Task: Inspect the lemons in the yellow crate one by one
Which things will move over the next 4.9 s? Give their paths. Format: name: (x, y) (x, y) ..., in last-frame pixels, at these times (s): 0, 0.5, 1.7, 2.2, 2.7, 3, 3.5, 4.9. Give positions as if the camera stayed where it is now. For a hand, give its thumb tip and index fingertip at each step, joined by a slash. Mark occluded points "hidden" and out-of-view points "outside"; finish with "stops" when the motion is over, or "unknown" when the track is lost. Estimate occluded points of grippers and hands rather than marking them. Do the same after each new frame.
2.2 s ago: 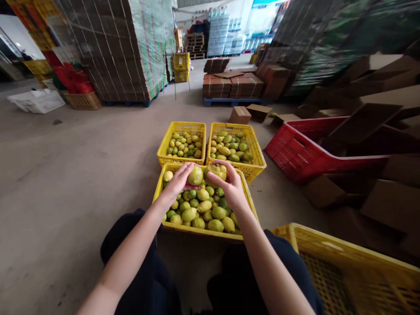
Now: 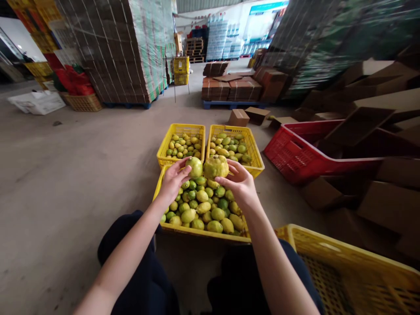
large bumpy yellow lemon: (216, 168) (208, 172) (213, 171) (212, 174) (218, 175) stops
left hand: (191, 166)/(190, 158) (198, 171)/(194, 164) (189, 162)/(190, 163) (190, 162)/(195, 164) (198, 167)/(199, 167) (195, 164)/(202, 169) stops
right hand: (215, 179)/(223, 162) (216, 172)/(214, 164) (218, 168)/(214, 164) (213, 168)/(210, 166) (221, 165)/(211, 169) (226, 163)/(213, 167) stops

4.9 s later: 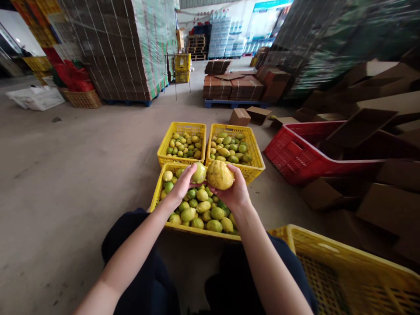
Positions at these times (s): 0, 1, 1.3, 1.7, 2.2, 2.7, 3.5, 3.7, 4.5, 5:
small yellow-green lemon: (198, 172) (196, 171) (196, 171) (193, 178) (193, 168) (185, 170) (188, 174) (189, 175) (186, 173) (191, 172)
large bumpy yellow lemon: (220, 175) (219, 169) (220, 170) (210, 183) (214, 176) (218, 173) (218, 179) (216, 177) (217, 180) (213, 177)
left hand: (196, 164)/(202, 165) (207, 180)/(196, 165) (208, 181)/(196, 165) (188, 161)/(197, 172) (189, 159)/(191, 161) (182, 158)/(190, 163) (189, 162)/(192, 165) (187, 163)/(194, 166) (184, 166)/(189, 162) (185, 167)/(194, 163)
right hand: (226, 163)/(217, 167) (212, 178)/(224, 162) (210, 178)/(226, 162) (211, 168)/(204, 176) (214, 167)/(212, 169) (223, 164)/(215, 167) (222, 167)/(220, 167) (222, 167)/(218, 167) (223, 169)/(216, 169) (218, 168)/(210, 168)

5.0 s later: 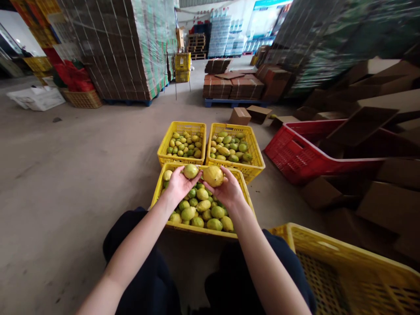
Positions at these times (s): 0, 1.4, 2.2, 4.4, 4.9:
large bumpy yellow lemon: (213, 176) (222, 176) (219, 182) (217, 222) (246, 154)
left hand: (185, 166)/(194, 162) (189, 162)/(201, 162) (189, 163)/(192, 161) (179, 204)/(178, 200) (171, 199)/(169, 194)
right hand: (218, 167)/(210, 167) (229, 164)/(218, 163) (226, 172)/(219, 166) (220, 211)/(215, 209) (251, 161)/(247, 163)

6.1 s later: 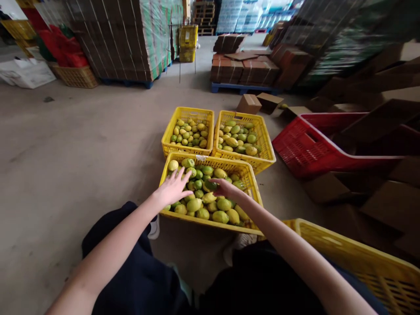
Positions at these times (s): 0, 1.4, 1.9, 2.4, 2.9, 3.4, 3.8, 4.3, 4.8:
dark green lemon: (211, 185) (179, 168) (203, 175) (232, 162) (236, 158) (251, 162) (249, 169) (245, 172) (244, 175)
large oval yellow lemon: (220, 173) (212, 170) (234, 176) (228, 169) (226, 165) (232, 169) (231, 171) (235, 175) (231, 177)
left hand: (191, 193)/(190, 174) (189, 158)/(200, 163) (194, 157)/(201, 159) (201, 155)/(211, 154) (197, 150)/(206, 153) (203, 148)/(207, 151) (204, 152)/(212, 152) (198, 153)/(201, 152) (205, 156)/(206, 153)
right hand: (210, 181)/(209, 182) (208, 174)/(213, 168) (240, 164)/(232, 162) (237, 162)/(228, 160) (237, 160)/(232, 158) (244, 158)/(240, 157) (242, 160)/(234, 155) (245, 160)/(239, 159) (238, 163)/(234, 162)

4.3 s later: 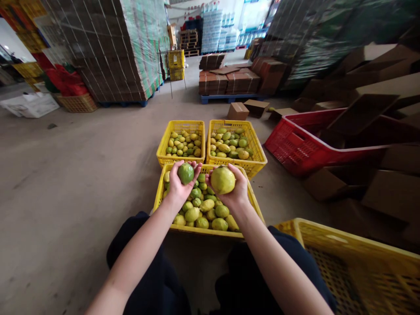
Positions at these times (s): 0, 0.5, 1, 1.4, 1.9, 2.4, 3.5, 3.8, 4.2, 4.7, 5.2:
dark green lemon: (186, 173) (192, 177) (189, 175) (190, 175) (187, 175) (189, 188) (188, 174) (187, 177) (189, 179) (192, 182) (187, 180)
large oval yellow lemon: (222, 180) (220, 182) (220, 182) (218, 181) (221, 179) (224, 194) (215, 177) (217, 182) (217, 185) (217, 186) (220, 182)
left hand: (184, 162)/(186, 161) (191, 165)/(191, 162) (184, 170)/(187, 167) (185, 167)/(188, 166) (187, 164)/(191, 163) (194, 175)/(194, 183) (185, 166)/(189, 164) (185, 164)/(188, 164) (186, 163)/(192, 172) (191, 164)/(198, 177) (186, 168)/(190, 168)
right hand: (225, 165)/(220, 165) (222, 168)/(217, 168) (224, 173)/(219, 170) (222, 173)/(217, 172) (224, 165)/(217, 165) (225, 177)/(213, 184) (219, 168)/(214, 168) (222, 167)/(215, 169) (221, 171)/(217, 172) (220, 171)/(216, 175) (225, 173)/(221, 169)

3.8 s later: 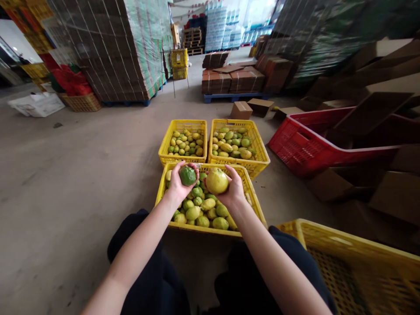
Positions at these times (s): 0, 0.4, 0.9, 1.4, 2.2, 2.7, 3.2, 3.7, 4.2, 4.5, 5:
large oval yellow lemon: (217, 181) (217, 183) (217, 185) (220, 180) (249, 169) (218, 171) (212, 177) (217, 176) (215, 179) (211, 182) (209, 184)
left hand: (186, 162)/(189, 163) (186, 162)/(192, 170) (191, 163)/(198, 175) (187, 167)/(190, 167) (182, 164)/(191, 163) (185, 164)/(192, 162) (185, 161)/(188, 162) (187, 166)/(195, 162) (186, 163)/(188, 162) (184, 168)/(191, 163) (184, 162)/(186, 163)
right hand: (222, 165)/(216, 168) (221, 169)/(217, 171) (220, 169)/(215, 173) (225, 172)/(222, 168) (252, 161)/(240, 156) (226, 163)/(220, 161) (214, 165)/(211, 166) (219, 167)/(210, 168) (215, 164)/(215, 167) (212, 171)/(208, 172) (206, 171)/(208, 172)

